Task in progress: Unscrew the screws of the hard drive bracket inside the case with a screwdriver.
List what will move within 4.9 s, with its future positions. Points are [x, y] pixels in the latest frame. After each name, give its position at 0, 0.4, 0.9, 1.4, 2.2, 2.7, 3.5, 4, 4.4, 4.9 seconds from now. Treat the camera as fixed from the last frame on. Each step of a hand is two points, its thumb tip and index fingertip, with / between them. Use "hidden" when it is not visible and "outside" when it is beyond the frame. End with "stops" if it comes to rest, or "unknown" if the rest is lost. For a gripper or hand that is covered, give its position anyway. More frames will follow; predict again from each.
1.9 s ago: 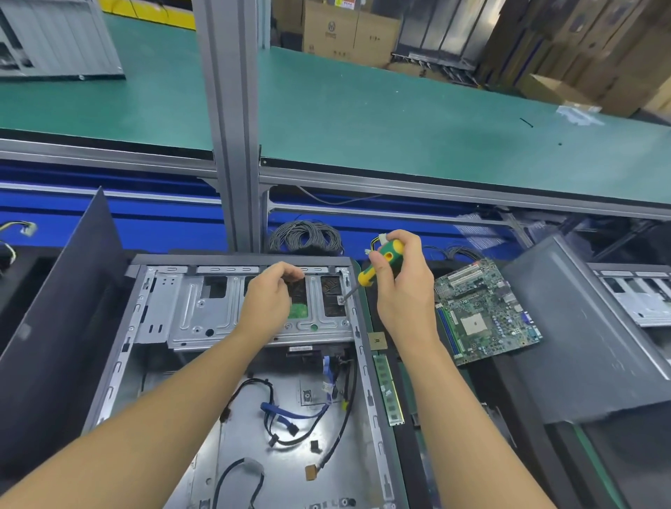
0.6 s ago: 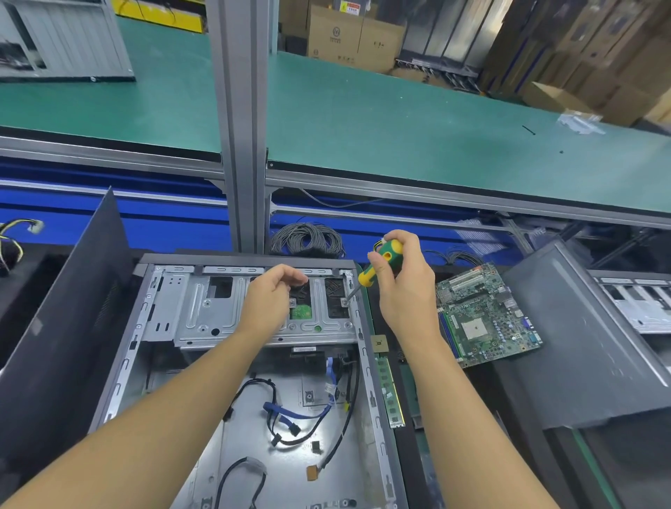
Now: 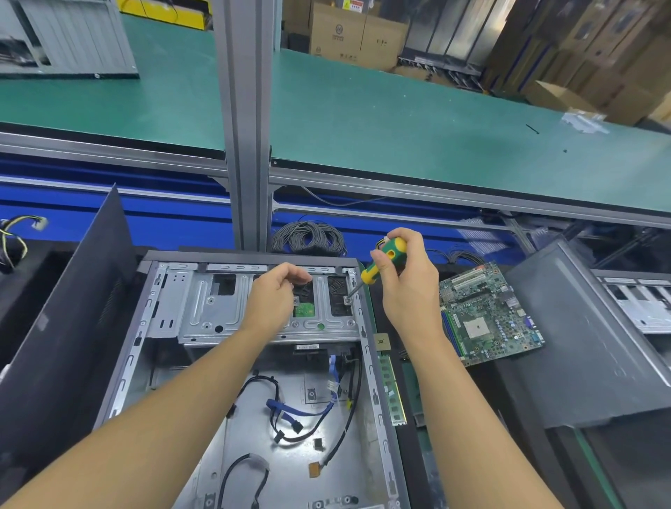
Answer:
green and yellow screwdriver: [380, 262] [375, 264] [370, 259] [372, 259] [372, 257] [371, 244] [374, 247] [368, 249] [366, 248] [374, 245]
left hand: [281, 285]/[307, 280] [305, 282]/[326, 281] [350, 276]/[363, 260] [362, 278]/[374, 263] [362, 270]/[376, 259] [360, 272]/[367, 262] [366, 275]/[371, 264] [363, 275]/[371, 261] [375, 278]/[368, 257] [372, 277]/[369, 259]
right hand: [377, 250]/[386, 240] [371, 253]/[377, 240] [358, 243]/[371, 220] [374, 244]/[380, 210] [373, 245]/[369, 218] [352, 238]/[360, 209] [351, 240]/[351, 226] [369, 247]/[365, 226] [361, 233]/[354, 209] [359, 231]/[367, 224]

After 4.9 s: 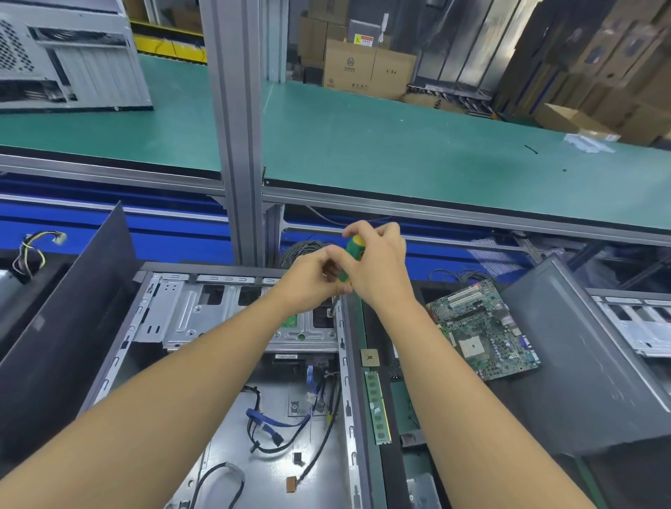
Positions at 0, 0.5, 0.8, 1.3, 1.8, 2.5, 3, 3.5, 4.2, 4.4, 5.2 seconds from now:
green and yellow screwdriver: [350, 258] [347, 257] [347, 260] [343, 260] [344, 264] [346, 259] [344, 262] [344, 270] [347, 266] [373, 260] outside
left hand: [350, 289]/[346, 271] [348, 288]/[342, 278] [350, 289]/[355, 276] [352, 293]/[357, 276] [354, 293]/[352, 266] [326, 292]/[328, 275] [336, 287]/[342, 272] [334, 318]/[331, 303] [333, 307]/[330, 313] [326, 305]/[325, 303] [457, 494]/[456, 480]
right hand: [333, 244]/[342, 237] [334, 253]/[328, 234] [349, 252]/[333, 214] [325, 244]/[338, 240] [329, 243]/[327, 241] [349, 261]/[344, 231] [332, 243]/[331, 242] [339, 244]/[335, 239] [355, 257]/[339, 237] [381, 247]/[379, 222] [578, 508]/outside

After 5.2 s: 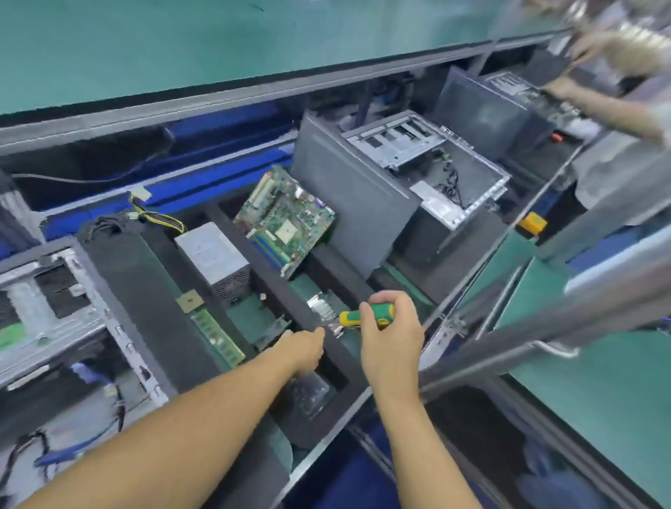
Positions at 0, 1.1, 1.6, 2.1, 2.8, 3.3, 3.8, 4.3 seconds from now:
green and yellow screwdriver: [362, 316] [341, 271] [8, 249] outside outside outside outside outside
left hand: [316, 351]/[313, 342] [287, 332]/[298, 324] [11, 340]/[38, 306] outside outside outside outside outside
right hand: [366, 304]/[371, 301] [344, 255]/[373, 243] outside/[12, 191] outside outside outside outside outside

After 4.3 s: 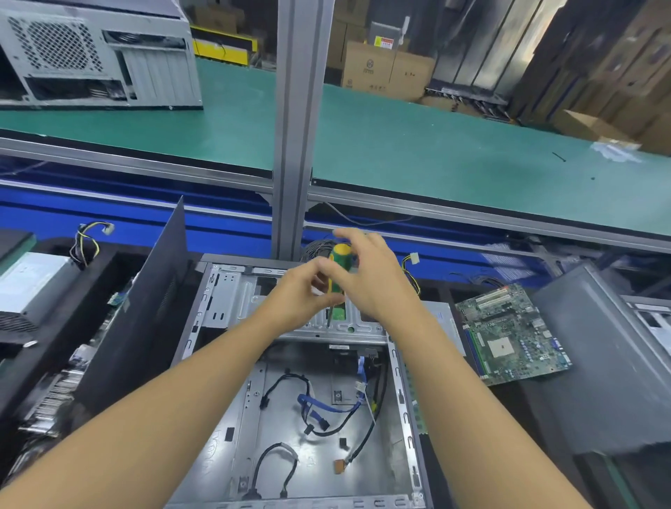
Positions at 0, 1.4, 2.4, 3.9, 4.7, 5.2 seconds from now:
green and yellow screwdriver: [339, 270] [347, 275] [343, 274] [340, 288] [340, 281] [338, 283]
left hand: [344, 297]/[339, 278] [354, 305]/[354, 292] [345, 305]/[339, 293] [339, 338]/[327, 338] stops
right hand: [322, 260]/[334, 238] [340, 264]/[344, 243] [325, 278]/[343, 260] [332, 260]/[335, 269] [346, 268]/[328, 250] [341, 270]/[325, 252]

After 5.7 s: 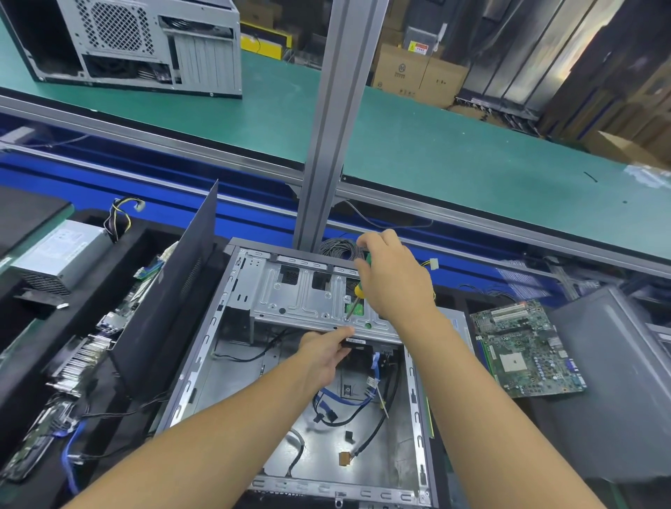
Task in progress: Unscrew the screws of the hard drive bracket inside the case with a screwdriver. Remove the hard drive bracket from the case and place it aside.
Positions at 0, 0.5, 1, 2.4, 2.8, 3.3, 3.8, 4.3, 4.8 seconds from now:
green and yellow screwdriver: [362, 281] [383, 272] [427, 281] outside [648, 498] [534, 349] [428, 368] [431, 380] [413, 375]
hard drive with green circuit board and cables: [356, 304] [356, 304] [356, 304] [356, 304] [356, 304] [356, 304] [356, 308] [366, 371] [358, 414]
left hand: [357, 332]/[342, 334] [355, 330]/[341, 334] [365, 334]/[351, 319] [473, 496]/[464, 490] [454, 483]/[453, 483] [438, 372]/[453, 378] [364, 344]/[349, 344] [357, 397]/[362, 371] [316, 442]/[351, 407]
right hand: [359, 255]/[361, 243] [387, 245]/[385, 242] [443, 254]/[441, 250] outside [665, 489]/outside [556, 337]/[574, 342] [436, 373]/[447, 385] [442, 389]/[438, 367] [419, 383]/[424, 350]

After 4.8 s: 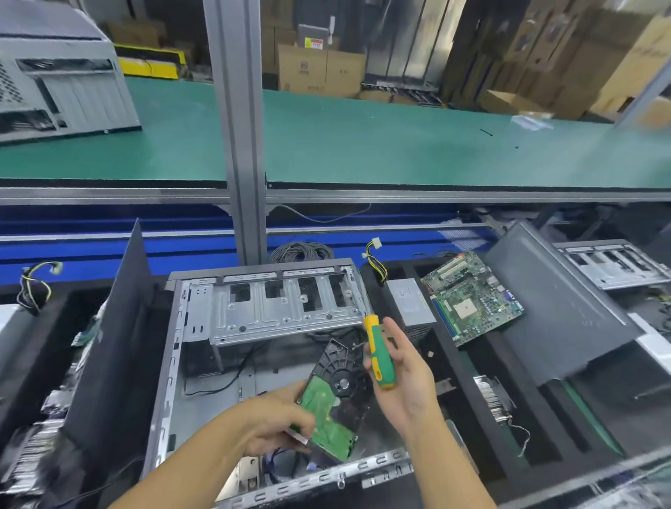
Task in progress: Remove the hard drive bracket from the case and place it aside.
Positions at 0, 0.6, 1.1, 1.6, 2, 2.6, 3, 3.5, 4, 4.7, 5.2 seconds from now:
green and yellow screwdriver: [377, 346] [542, 375] [550, 403] [519, 394] [485, 348] [473, 341] [461, 360] [457, 372] [479, 383] [431, 394] [395, 402]
hard drive with green circuit board and cables: [338, 399] [461, 339] [519, 388] [475, 375] [451, 342] [440, 341] [431, 358] [429, 367] [445, 368] [437, 368] [437, 368]
left hand: [306, 439]/[331, 395] [444, 331]/[478, 299] [509, 381]/[529, 369] [472, 373]/[471, 339] [447, 348]/[443, 338] [440, 340]/[441, 326] [429, 341]/[432, 330] [424, 352]/[429, 358] [432, 361]/[439, 367] [330, 355]/[346, 354] [322, 374]/[339, 373]
right hand: [384, 352]/[381, 321] [511, 346]/[529, 329] [509, 398]/[531, 384] [495, 380]/[508, 371] [467, 348]/[474, 333] [452, 343]/[469, 339] [444, 358]/[459, 364] [440, 366]/[452, 375] [471, 382]/[468, 373] [397, 400]/[388, 392] [393, 401]/[390, 396]

